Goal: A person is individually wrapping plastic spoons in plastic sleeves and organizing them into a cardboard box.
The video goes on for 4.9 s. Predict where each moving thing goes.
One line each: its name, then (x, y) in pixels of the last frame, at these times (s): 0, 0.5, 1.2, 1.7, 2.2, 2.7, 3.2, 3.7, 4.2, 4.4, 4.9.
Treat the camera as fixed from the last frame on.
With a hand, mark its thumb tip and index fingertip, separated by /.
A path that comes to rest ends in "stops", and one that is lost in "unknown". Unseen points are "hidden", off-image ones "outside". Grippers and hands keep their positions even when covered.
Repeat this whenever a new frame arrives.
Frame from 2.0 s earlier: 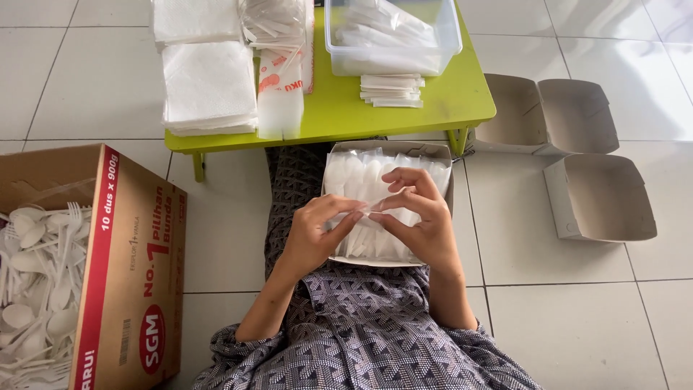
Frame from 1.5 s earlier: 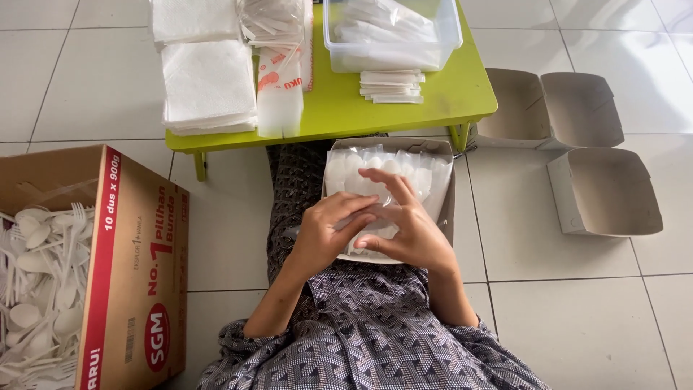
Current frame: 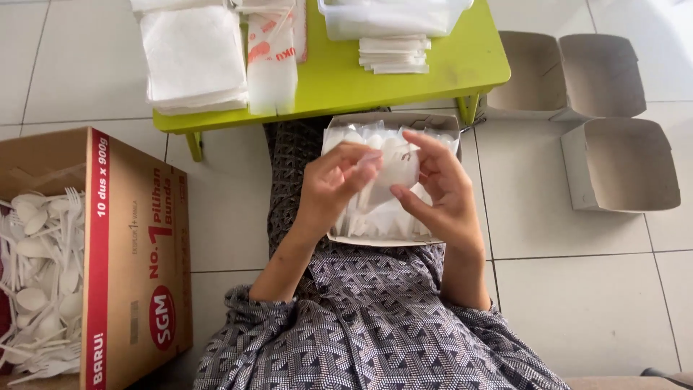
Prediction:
spoon in clear plastic sleeve: (381, 179) (380, 178) (377, 179) (365, 174) stops
spoon in clear plastic sleeve: hidden hidden hidden hidden hidden hidden hidden hidden outside outside (352, 42)
clear plastic tub: (394, 13) (394, 13) (394, 13) (394, 13) (394, 13) outside outside outside outside outside outside
left hand: (373, 170)/(376, 155) (361, 136)/(365, 119) (408, 267)/(401, 240) (405, 259)/(392, 243) (405, 175)/(418, 168) (365, 3)/outside (358, 12)/(355, 1) (342, 12)/(351, 6) (347, 15)/(356, 1) (357, 8)/(351, 1) (309, 22)/(316, 10)
right hand: (389, 187)/(407, 131) (393, 170)/(403, 123) (389, 155)/(382, 131) (394, 124)/(398, 96) outside outside outside outside outside outside (393, 45)/(393, 37)

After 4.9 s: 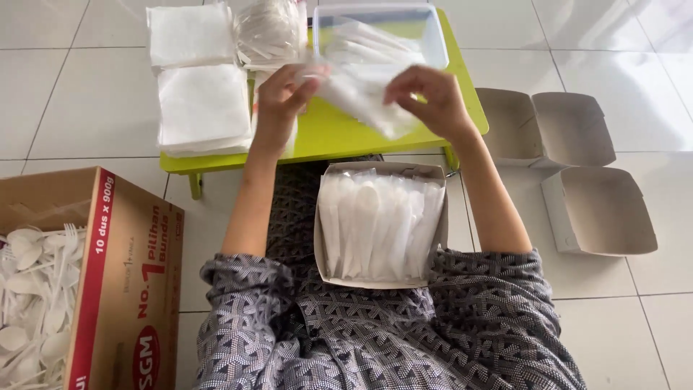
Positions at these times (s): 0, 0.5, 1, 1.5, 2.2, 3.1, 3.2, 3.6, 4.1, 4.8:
spoon in clear plastic sleeve: (355, 97) (285, 237) (322, 245) (320, 239) (331, 234) (333, 247) (334, 246) stops
paper-wrapped toothpick: hidden (391, 122) (420, 116) (381, 189) (363, 226) (355, 246) hidden hidden hidden hidden
left hand: (317, 83)/(323, 70) (276, 169)/(291, 170) (326, 210)/(311, 185) (334, 228)/(311, 188) (345, 245)/(325, 198) (346, 248)/(344, 239) (347, 250)/(343, 241) (353, 254)/(348, 234) (350, 252)/(345, 232) (343, 251)/(342, 232)
right hand: (392, 100)/(392, 93) (401, 127)/(403, 120) (420, 121)/(420, 115) (397, 183)/(390, 185) (378, 215)/(377, 213) (368, 250)/(367, 250) (378, 245)/(369, 248) (365, 261)/(373, 251) (347, 269)/(370, 250) (366, 265)/(360, 244)

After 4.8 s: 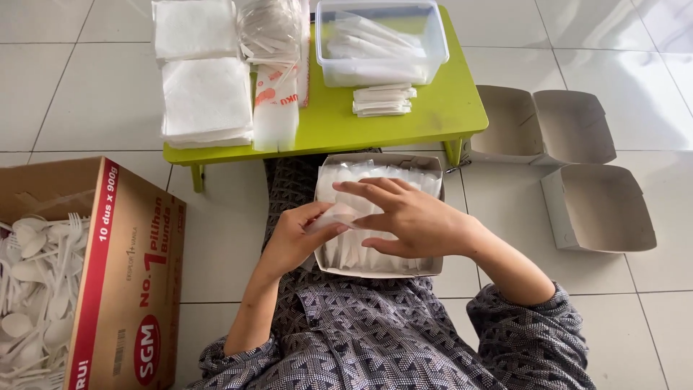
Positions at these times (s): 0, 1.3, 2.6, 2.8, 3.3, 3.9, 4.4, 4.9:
spoon in clear plastic sleeve: (337, 222) (349, 224) (371, 245) (389, 223) (389, 203) (378, 211) (371, 205) (382, 205)
small cardboard tray of wrapped spoons: (380, 214) (380, 214) (380, 214) (380, 214) (380, 214) (377, 198) (374, 196) (378, 200)
left hand: (342, 231)/(341, 215) (354, 234)/(361, 227) (370, 223)/(398, 234) (393, 231)/(407, 245) (405, 307)/(414, 303) (397, 286)/(391, 262) (403, 281)/(397, 257) (376, 270)/(383, 266)
right hand: (364, 241)/(359, 222) (389, 248)/(371, 227) (380, 213)/(379, 204) (402, 164)/(403, 160) (372, 159)/(372, 153) (355, 178)/(351, 166) (344, 175)/(345, 155) (421, 89)/(416, 91)

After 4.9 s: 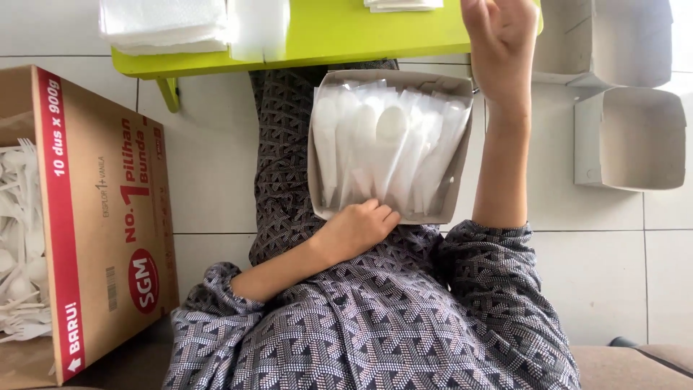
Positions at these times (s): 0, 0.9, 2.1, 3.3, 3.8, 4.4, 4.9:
paper-wrapped toothpick: hidden (395, 7) (405, 16) (484, 17) (473, 18) (468, 1) (475, 4)
small cardboard tray of wrapped spoons: (390, 147) (387, 154) (390, 160) (381, 147) (381, 147) (381, 146) (380, 164)
left hand: (377, 221)/(385, 217) (377, 227)/(398, 215) (399, 175)/(409, 157) (430, 178)/(409, 123) (407, 178)/(437, 160) (416, 234)/(415, 211) outside
right hand: outside (407, 21)/(402, 6) (418, 8)/(417, 0) (496, 3)/outside (486, 0)/outside outside (477, 4)/(477, 10)

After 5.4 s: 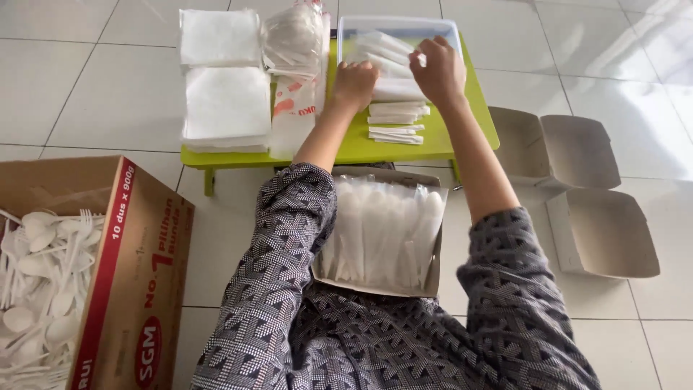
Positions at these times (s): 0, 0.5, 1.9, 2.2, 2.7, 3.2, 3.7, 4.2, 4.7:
spoon in clear plastic sleeve: hidden hidden hidden (388, 55) (387, 50) (382, 56) (368, 61) (345, 283) (351, 285)
paper-wrapped toothpick: (421, 60) hidden hidden hidden hidden (420, 59) (437, 72) (458, 245) (424, 250)
clear plastic tub: (398, 56) (405, 52) (401, 63) (401, 60) (403, 57) (398, 70) (401, 100) stops
left hand: (368, 90)/(369, 80) (362, 86)/(367, 75) (367, 98)/(376, 91) (367, 97)/(376, 89) (369, 94)/(378, 84) (387, 106)/(369, 74) (348, 20)/(359, 16) (363, 257)/(362, 255) (370, 282)/(371, 275)
right hand: (415, 54)/(417, 54) (410, 73)/(415, 50) (416, 78)/(415, 72) (410, 82)/(413, 71) (416, 67)/(416, 67) (413, 60)/(418, 61) (402, 71)/(406, 58) (469, 247)/(457, 214) (435, 251)/(430, 238)

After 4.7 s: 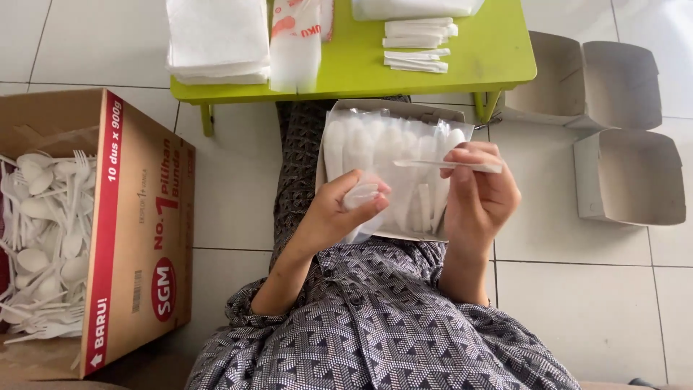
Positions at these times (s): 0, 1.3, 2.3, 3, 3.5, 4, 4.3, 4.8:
spoon in clear plastic sleeve: (364, 206) (373, 205) (377, 205) (372, 203) (371, 206) (380, 218) (383, 215) (386, 213)
paper-wrapped toothpick: (447, 166) (422, 190) (404, 194) (401, 207) (389, 206) hidden hidden hidden
left hand: (385, 202)/(385, 197) (385, 215)/(388, 203) (389, 215)/(390, 211) (389, 211)/(387, 207) (388, 215)/(387, 206) (396, 229)/(396, 213) (396, 225)/(394, 209) (394, 226)/(390, 208)
right hand: (460, 166)/(454, 153) (416, 191)/(441, 171) (415, 193)/(413, 194) (411, 210)/(410, 205) (402, 216)/(392, 208) (380, 243)/(405, 231) (393, 238)/(396, 219) (404, 228)/(403, 216)

